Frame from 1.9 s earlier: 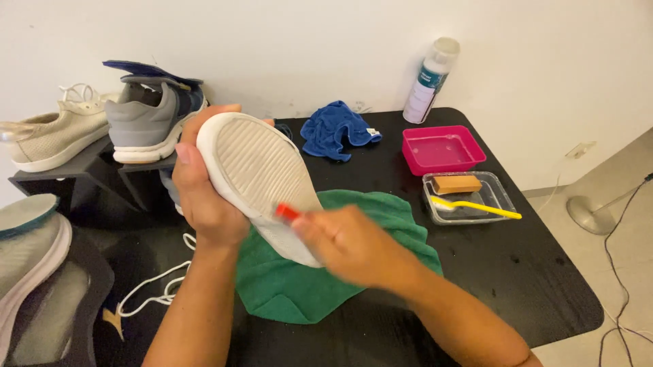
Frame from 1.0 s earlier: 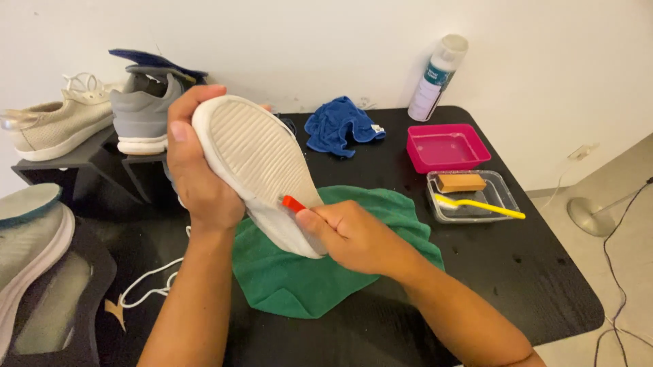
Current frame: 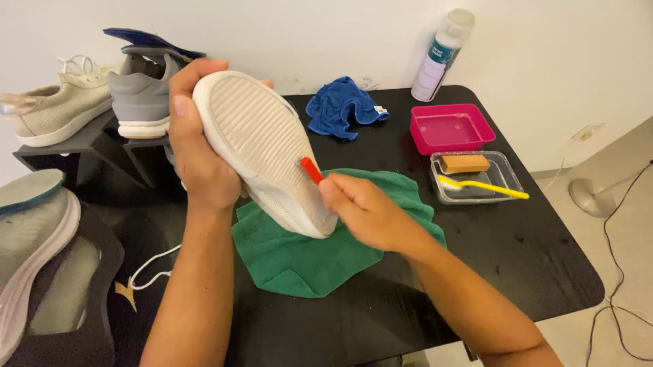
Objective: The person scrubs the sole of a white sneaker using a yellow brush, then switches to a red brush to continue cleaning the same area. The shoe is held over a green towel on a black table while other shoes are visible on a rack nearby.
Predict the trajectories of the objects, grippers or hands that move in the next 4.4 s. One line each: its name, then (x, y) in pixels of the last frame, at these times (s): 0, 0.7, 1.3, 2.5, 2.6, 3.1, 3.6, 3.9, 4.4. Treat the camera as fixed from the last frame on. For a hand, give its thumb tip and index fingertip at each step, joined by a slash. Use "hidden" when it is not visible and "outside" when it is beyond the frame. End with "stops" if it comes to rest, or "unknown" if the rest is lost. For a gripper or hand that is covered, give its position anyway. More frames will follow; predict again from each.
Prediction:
white sneaker with ribbed sole: (265, 151) (280, 159) (284, 158) (280, 154) (278, 156) (277, 152) (268, 151) (261, 146) (253, 144)
red brush: (317, 177) (342, 195) (326, 223) (339, 197) (326, 223) (337, 208) (336, 202) (343, 197) (329, 222)
left hand: (180, 102)/(223, 71) (209, 114)/(244, 77) (215, 121)/(254, 84) (202, 115)/(241, 80) (202, 113)/(242, 81) (203, 114)/(240, 79) (186, 111)/(226, 78) (178, 105)/(218, 72) (167, 105)/(204, 75)
right hand: (324, 187)/(336, 208) (356, 204)/(360, 229) (334, 227)/(360, 249) (341, 208)/(370, 233) (334, 220)/(364, 250) (341, 212)/(371, 237) (340, 206)/(367, 232) (350, 202)/(346, 199) (333, 227)/(331, 226)

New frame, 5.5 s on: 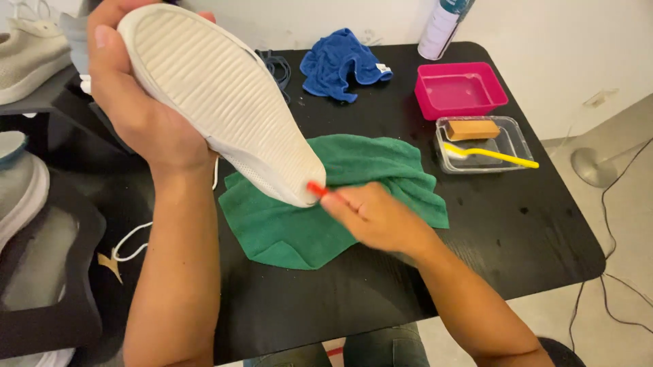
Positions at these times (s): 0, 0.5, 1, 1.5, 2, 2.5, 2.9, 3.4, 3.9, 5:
white sneaker with ribbed sole: (222, 102) (221, 101) (223, 101) (203, 108) (193, 108) (192, 114) (188, 116) (171, 111) (179, 112) (191, 107)
red brush: (324, 194) (330, 178) (323, 202) (310, 208) (310, 178) (320, 169) (305, 178) (282, 192) (277, 157) (266, 166)
left hand: (104, 39)/(159, 15) (111, 39)/(149, 45) (96, 34)/(154, 17) (111, 32)/(117, 51) (44, 17)/outside (40, 24)/(122, 18) (39, 23)/(112, 25) (21, 23)/outside (19, 23)/(92, 5) (51, 25)/outside
right hand: (329, 196)/(361, 216) (328, 188)/(360, 209) (326, 209)/(359, 222) (314, 209)/(338, 231) (312, 189)/(316, 195) (322, 177)/(329, 198) (304, 187)/(315, 206) (285, 193)/(298, 207) (276, 166)/(291, 182) (273, 167)/(284, 175)

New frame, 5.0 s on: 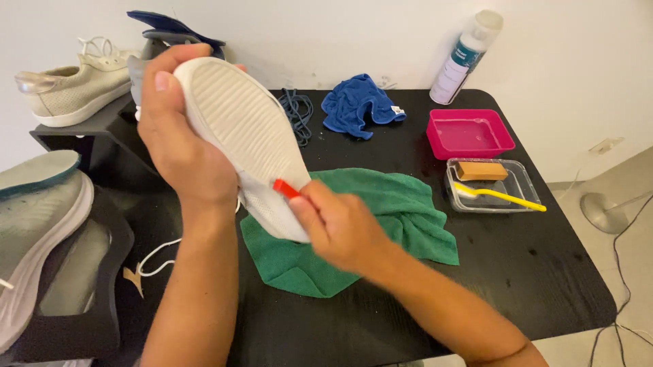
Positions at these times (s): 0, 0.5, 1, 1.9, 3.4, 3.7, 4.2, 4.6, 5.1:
white sneaker with ribbed sole: (247, 145) (269, 149) (279, 153) (292, 162) (315, 171) (326, 179) (334, 189) (334, 192) (347, 204)
red brush: (294, 195) (314, 167) (311, 181) (308, 200) (320, 214) (351, 146) (357, 158) (349, 181) (368, 162)
left hand: (158, 82)/(205, 56) (188, 90)/(233, 62) (205, 106)/(248, 74) (230, 119)/(267, 84) (252, 147)/(292, 105) (261, 160)/(302, 110) (251, 180)/(320, 115) (282, 163)/(323, 112) (297, 168)/(344, 123)
right hand: (301, 197)/(309, 204) (314, 181)/(319, 190) (317, 189)/(320, 203) (313, 206)/(308, 199) (327, 221)/(329, 230) (351, 165)/(354, 180) (358, 177)/(360, 192) (356, 192)/(357, 205) (371, 180)/(365, 194)

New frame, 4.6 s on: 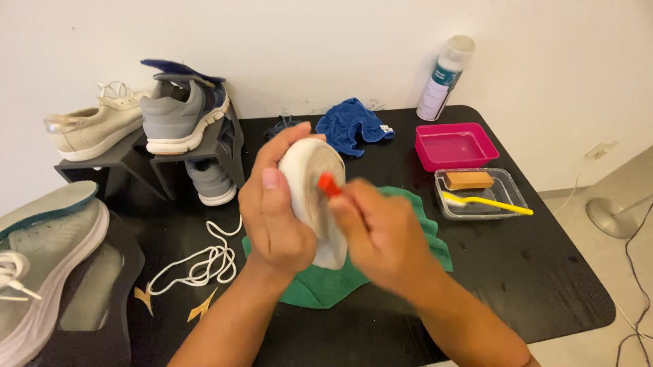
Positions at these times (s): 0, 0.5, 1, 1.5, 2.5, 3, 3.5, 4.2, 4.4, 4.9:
white sneaker with ribbed sole: (314, 198) (326, 207) (299, 196) (247, 177) (259, 181) (254, 175) (255, 174) (250, 176) (243, 175) (232, 168)
red brush: (333, 191) (347, 172) (318, 184) (303, 206) (297, 232) (329, 195) (330, 222) (330, 233) (303, 192) (302, 206)
left hand: (267, 174)/(303, 132) (280, 177)/(320, 140) (242, 150)/(294, 118) (166, 114)/(224, 91) (198, 117)/(259, 107) (179, 115)/(224, 87) (180, 113)/(228, 92) (174, 114)/(228, 98) (170, 113)/(225, 96) (159, 115)/(209, 98)
right hand: (338, 199)/(342, 212) (349, 187)/(348, 201) (320, 191)/(323, 203) (308, 212)/(305, 206) (309, 232)/(290, 233) (332, 209)/(325, 192) (343, 240)/(329, 235) (343, 240)/(347, 269) (316, 203)/(319, 238) (315, 218)/(320, 247)

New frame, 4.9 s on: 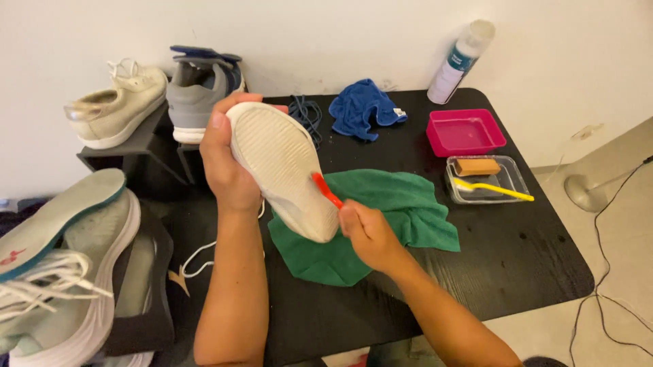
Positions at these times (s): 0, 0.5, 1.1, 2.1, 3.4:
white sneaker with ribbed sole: (284, 169) (281, 166) (291, 169) (281, 167) (260, 164)
red brush: (331, 196) (340, 206) (342, 196) (333, 201) (337, 230)
left hand: (218, 119)/(259, 98) (211, 114)/(251, 97) (229, 117)/(268, 102) (212, 119)/(251, 99) (189, 115)/(228, 97)
right hand: (344, 207)/(348, 234) (350, 215)/(355, 238) (353, 202)/(356, 229) (344, 210)/(353, 237) (347, 233)/(360, 255)

